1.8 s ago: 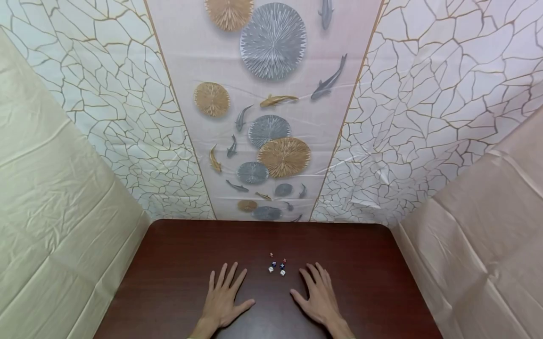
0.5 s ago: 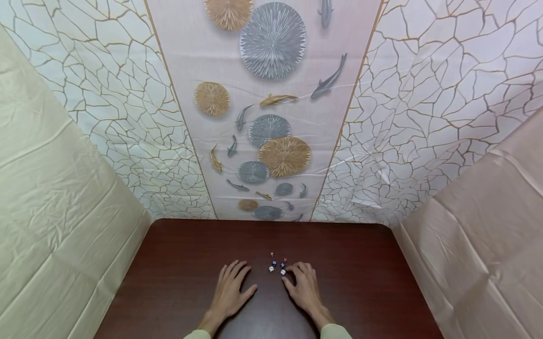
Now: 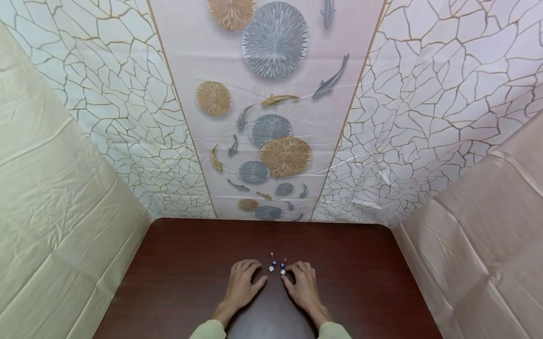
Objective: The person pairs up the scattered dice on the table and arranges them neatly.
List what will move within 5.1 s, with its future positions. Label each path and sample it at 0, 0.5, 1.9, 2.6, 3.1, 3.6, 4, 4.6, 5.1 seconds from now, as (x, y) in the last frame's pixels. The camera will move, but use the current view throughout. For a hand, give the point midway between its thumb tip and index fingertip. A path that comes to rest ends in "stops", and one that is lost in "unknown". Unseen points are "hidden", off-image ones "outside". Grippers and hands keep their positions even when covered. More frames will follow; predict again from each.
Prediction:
white die: (283, 272) (283, 272) (286, 280) (283, 291) stops
white die: (271, 268) (271, 268) (271, 269) (271, 268) (271, 269) (271, 268) (269, 270) (269, 279) (273, 290)
left hand: (269, 270) (275, 269) (276, 268) (276, 268) (276, 268) (276, 268) (276, 269) (275, 279) (278, 289)
right hand: (290, 271) (289, 271) (291, 279) (289, 290) stops

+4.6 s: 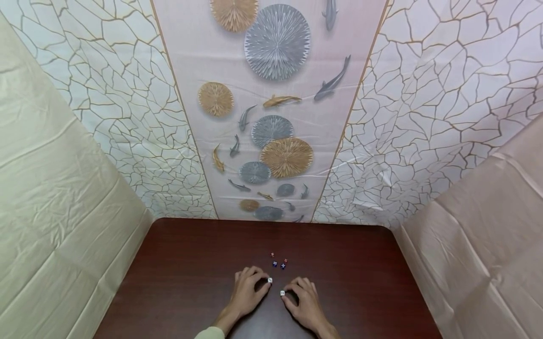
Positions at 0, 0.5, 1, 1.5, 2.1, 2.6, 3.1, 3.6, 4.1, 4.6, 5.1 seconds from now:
white die: (270, 280) (273, 290) (276, 293) stops
left hand: (276, 279) (278, 290) (281, 292) stops
right hand: (288, 292) (288, 292) (288, 292) (288, 292) (288, 293) (288, 292) (288, 292) (292, 285) (293, 272) (290, 266) (288, 266)

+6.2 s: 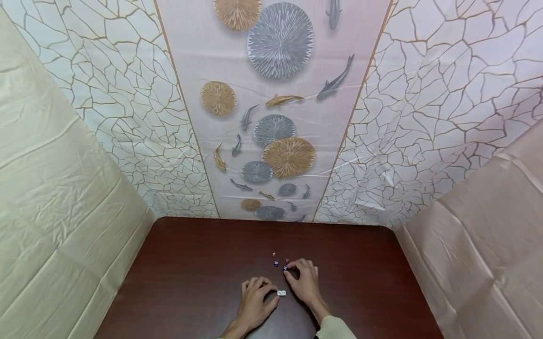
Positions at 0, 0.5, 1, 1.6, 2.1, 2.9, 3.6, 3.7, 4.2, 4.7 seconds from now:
blue die: (285, 268) (285, 275) (284, 280) stops
left hand: (284, 292) (284, 292) (284, 292) (284, 292) (284, 292) (281, 294) (277, 276) (276, 273) (278, 264) (281, 262)
right hand: (291, 268) (290, 275) (290, 280) stops

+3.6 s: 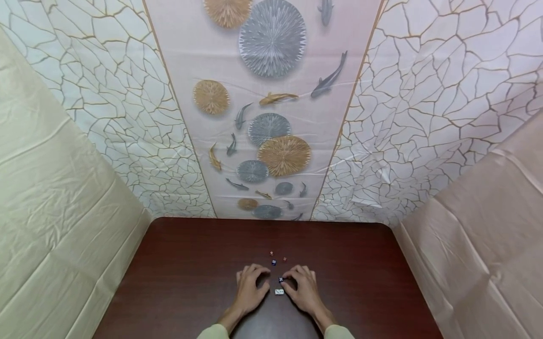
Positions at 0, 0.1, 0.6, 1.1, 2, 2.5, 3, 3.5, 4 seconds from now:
blue die: (274, 263) (274, 263) (274, 263) (274, 262) (273, 262) (274, 264) (273, 269) (274, 277) (276, 280)
left hand: (274, 275) (274, 271) (275, 263) (278, 261) (279, 261) (279, 262) (278, 268) (279, 276) (280, 278)

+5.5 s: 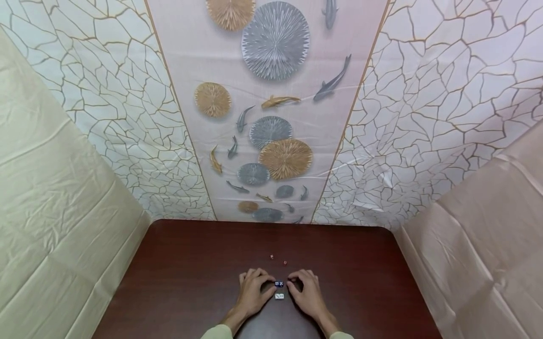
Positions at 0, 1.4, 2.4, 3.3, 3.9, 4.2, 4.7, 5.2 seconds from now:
small red die: (285, 263) (285, 263) (288, 264) (282, 269) stops
right hand: (293, 278) (290, 263) (293, 263) (287, 269) stops

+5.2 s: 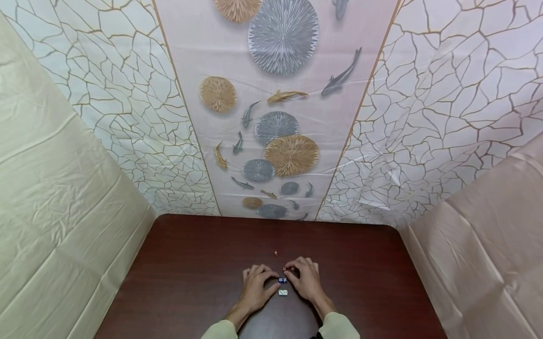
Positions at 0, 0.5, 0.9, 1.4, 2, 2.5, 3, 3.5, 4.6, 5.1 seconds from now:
small red die: (276, 253) (276, 253) (276, 253) (276, 253) (276, 253) (276, 253) (276, 253) (276, 253) (276, 265) (279, 269)
left hand: (285, 279) (284, 279) (277, 275) (278, 264) (279, 255) (280, 253) (281, 252) (281, 253) (281, 264) (284, 268)

